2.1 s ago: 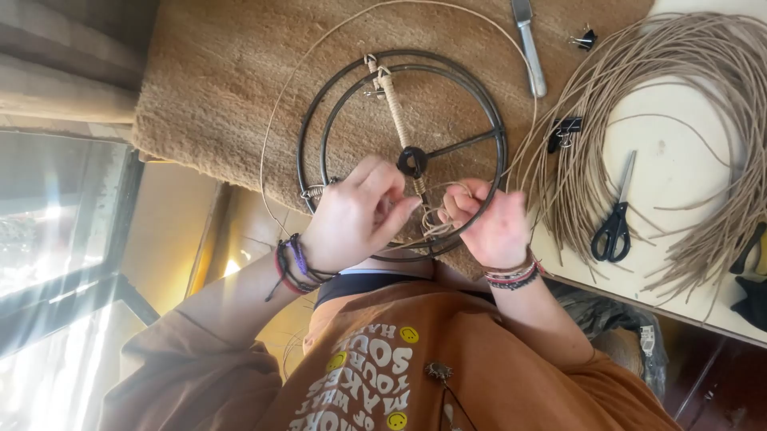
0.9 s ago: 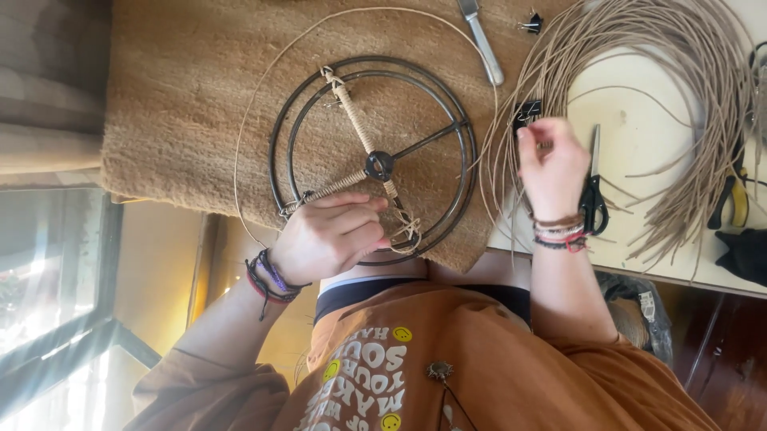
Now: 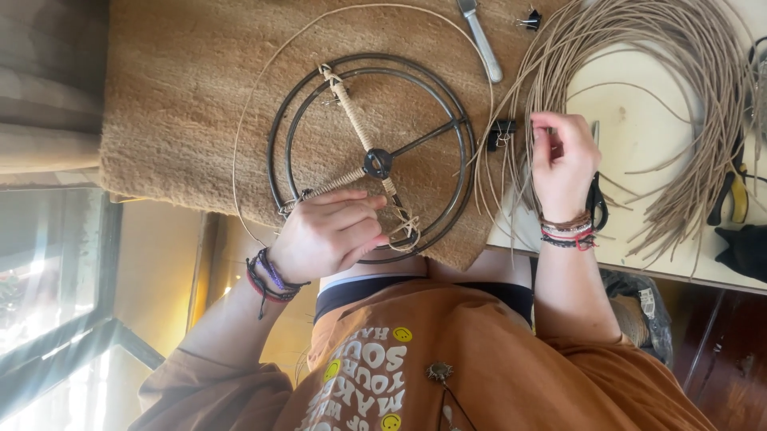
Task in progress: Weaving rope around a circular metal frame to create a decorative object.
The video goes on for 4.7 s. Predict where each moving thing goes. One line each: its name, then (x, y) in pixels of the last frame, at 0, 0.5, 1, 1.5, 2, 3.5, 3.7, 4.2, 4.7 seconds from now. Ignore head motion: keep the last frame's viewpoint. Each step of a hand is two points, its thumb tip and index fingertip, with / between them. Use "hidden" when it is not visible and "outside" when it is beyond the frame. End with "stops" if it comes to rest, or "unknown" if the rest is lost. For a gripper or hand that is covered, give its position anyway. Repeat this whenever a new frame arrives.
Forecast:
circular black metal frame: (375, 160) (378, 162) (376, 162) (372, 161) (364, 157) (352, 151) (353, 153) (352, 158) (349, 152)
long tan rope strand: (405, 226) (406, 227) (404, 227) (402, 226) (400, 223) (386, 215) (394, 220) (391, 218) (382, 208)
black binder clip: (506, 127) (509, 129) (513, 134) (513, 132) (473, 178) (368, 176) (357, 183) stops
left hand: (387, 235)/(370, 232) (389, 236)/(369, 234) (387, 236)/(369, 234) (384, 235)/(367, 231) (382, 235)/(368, 229) (372, 225)/(373, 212) (380, 220)/(386, 200) (366, 230)/(349, 207) (346, 227)/(345, 221)
right hand: (542, 126)/(534, 114) (524, 127)/(516, 119) (528, 141)/(519, 125) (497, 145)/(506, 108) (495, 178)/(489, 161) (407, 179)/(388, 168) (405, 215)/(408, 187) (403, 228)/(396, 214) (395, 225)/(389, 220)

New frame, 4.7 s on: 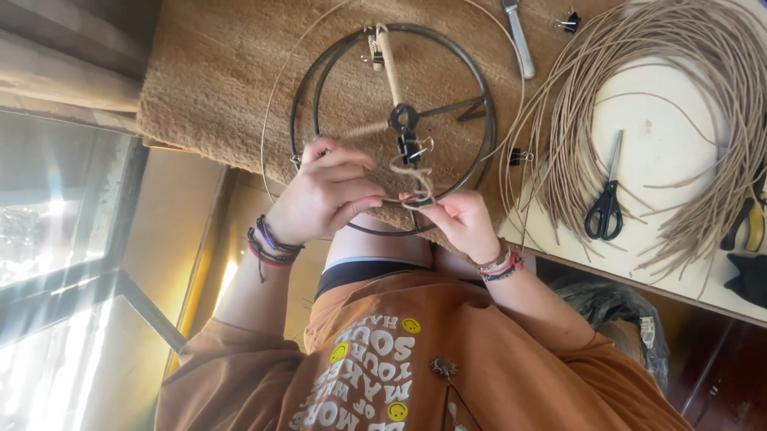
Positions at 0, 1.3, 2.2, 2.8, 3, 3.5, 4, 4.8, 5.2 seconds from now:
long tan rope strand: (415, 188) (422, 202) (469, 224) (465, 216) (442, 187) (443, 188) (447, 185) (442, 222) (459, 230)
left hand: (383, 199)/(380, 193) (411, 193)/(412, 189) (415, 245)/(411, 235) (361, 226)/(355, 233) (427, 275)/(444, 224) (414, 262)/(429, 206) (420, 271)/(422, 213) (325, 214)/(320, 197) (379, 250)/(371, 242)
right hand: (422, 209)/(416, 203) (445, 205)/(440, 199) (508, 202)/(529, 221) (553, 182)/(574, 221) (433, 227)/(465, 236) (425, 228)/(462, 238) (428, 230)/(470, 246) (507, 210)/(542, 231) (532, 219)/(565, 239)

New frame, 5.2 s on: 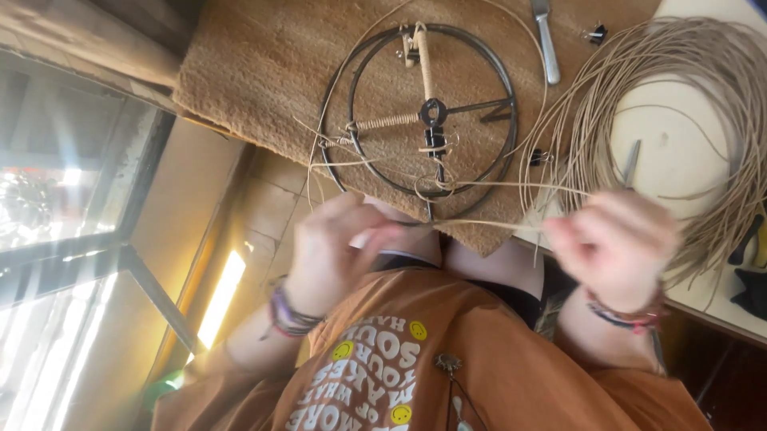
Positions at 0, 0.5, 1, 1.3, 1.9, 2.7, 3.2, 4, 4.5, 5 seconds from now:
long tan rope strand: (479, 223) (457, 242) (455, 207) (447, 187) (438, 198) (484, 223) (480, 251) (444, 234) (487, 194) (495, 158)
left hand: (400, 234)/(393, 228) (341, 196)/(336, 197) (379, 240)/(390, 174) (403, 171)/(406, 164) (426, 225)/(429, 215) (378, 227)/(378, 227) (384, 203)/(391, 200) (409, 234)/(382, 190) (470, 283)/(480, 217) (445, 269)/(468, 236)
right hand: (553, 217)/(584, 241) (516, 238)/(541, 253) (497, 217)/(489, 202) (482, 200)/(476, 196) (446, 238)/(456, 227) (570, 218)/(579, 241) (507, 240)/(526, 246) (478, 241)/(476, 240) (462, 248)/(474, 243) (461, 255)/(472, 249)

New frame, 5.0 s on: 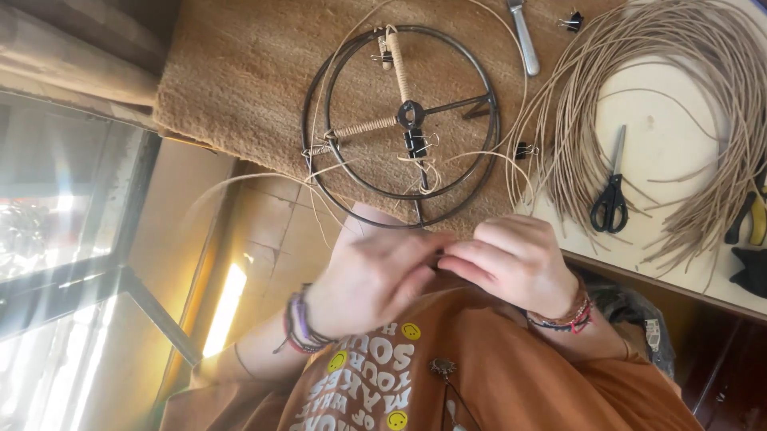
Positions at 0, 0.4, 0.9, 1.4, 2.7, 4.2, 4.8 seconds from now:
long tan rope strand: (470, 154) (409, 249) (427, 172) (438, 201) (453, 247) (452, 158) (425, 231)
left hand: (427, 270)/(447, 235) (325, 179)/(333, 170) (392, 170)/(393, 171) (452, 227)/(442, 204) (360, 205)/(376, 198) (447, 290)/(450, 246) (339, 206)/(334, 212)
right hand: (445, 254)/(455, 248) (463, 247)/(448, 238) (438, 202)/(439, 186) (434, 218)/(454, 214) (492, 236)/(514, 235) (435, 258)/(451, 257) (482, 244)/(485, 240)

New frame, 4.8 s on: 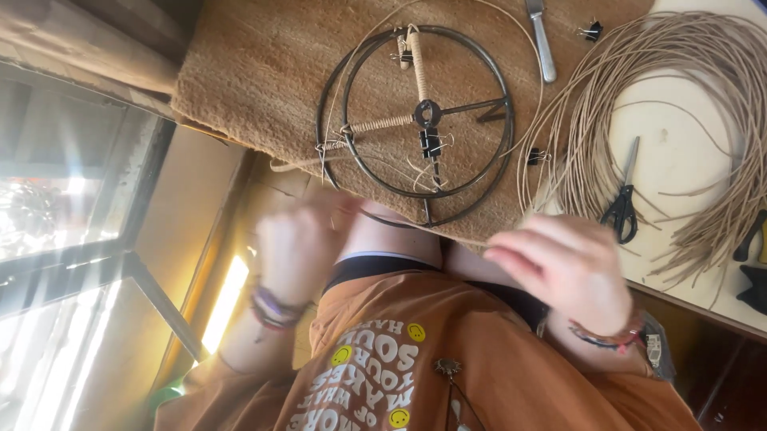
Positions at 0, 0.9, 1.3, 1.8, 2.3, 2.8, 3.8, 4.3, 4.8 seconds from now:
long tan rope strand: (437, 232) (442, 186) (458, 187) (445, 187) (460, 187) (466, 180) (473, 172) (476, 154) (475, 158)
left hand: (353, 202)/(347, 208) (442, 169)/(448, 168) (443, 182)/(439, 182) (432, 181)/(430, 181) (454, 265)/(446, 255) (453, 269)/(463, 237) (408, 265)/(419, 260) (318, 192)/(337, 166) (338, 212)/(350, 172)
right hand: (495, 248)/(497, 244) (444, 193)/(451, 192) (463, 187)/(467, 189) (465, 174)/(460, 174) (464, 257)/(471, 245) (464, 251)/(496, 251) (445, 246)/(457, 245) (517, 231)/(527, 228) (496, 249)/(502, 232)

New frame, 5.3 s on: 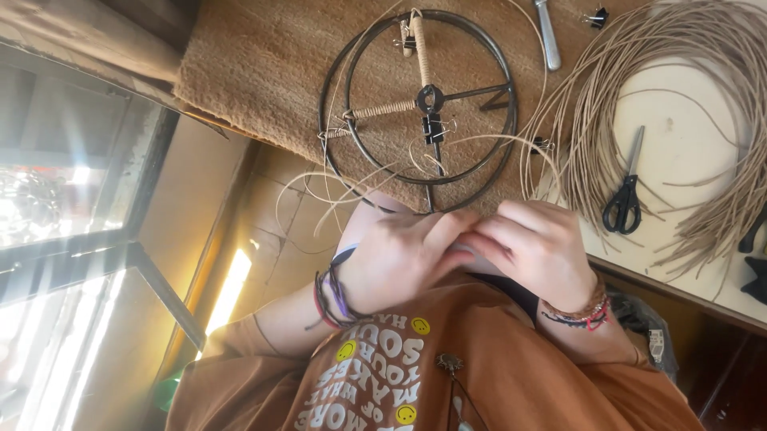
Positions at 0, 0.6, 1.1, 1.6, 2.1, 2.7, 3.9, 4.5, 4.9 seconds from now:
long tan rope strand: (479, 138) (424, 171) (456, 179) (451, 175) (459, 183) (456, 212) (479, 160) (477, 181) (468, 165)
left hand: (476, 253)/(470, 218) (413, 208)/(408, 202) (445, 143)/(444, 154) (422, 172)/(421, 169) (411, 171)/(414, 169) (358, 188)/(340, 201) (472, 266)/(487, 206) (412, 229)/(407, 221) (455, 269)/(447, 238)
right hand: (468, 231)/(480, 231) (452, 240)/(446, 223) (497, 198)/(493, 187) (474, 176)/(483, 180) (519, 186)/(517, 208) (539, 218)/(556, 221) (449, 235)/(476, 236) (514, 227)/(524, 235) (464, 233)/(491, 244)

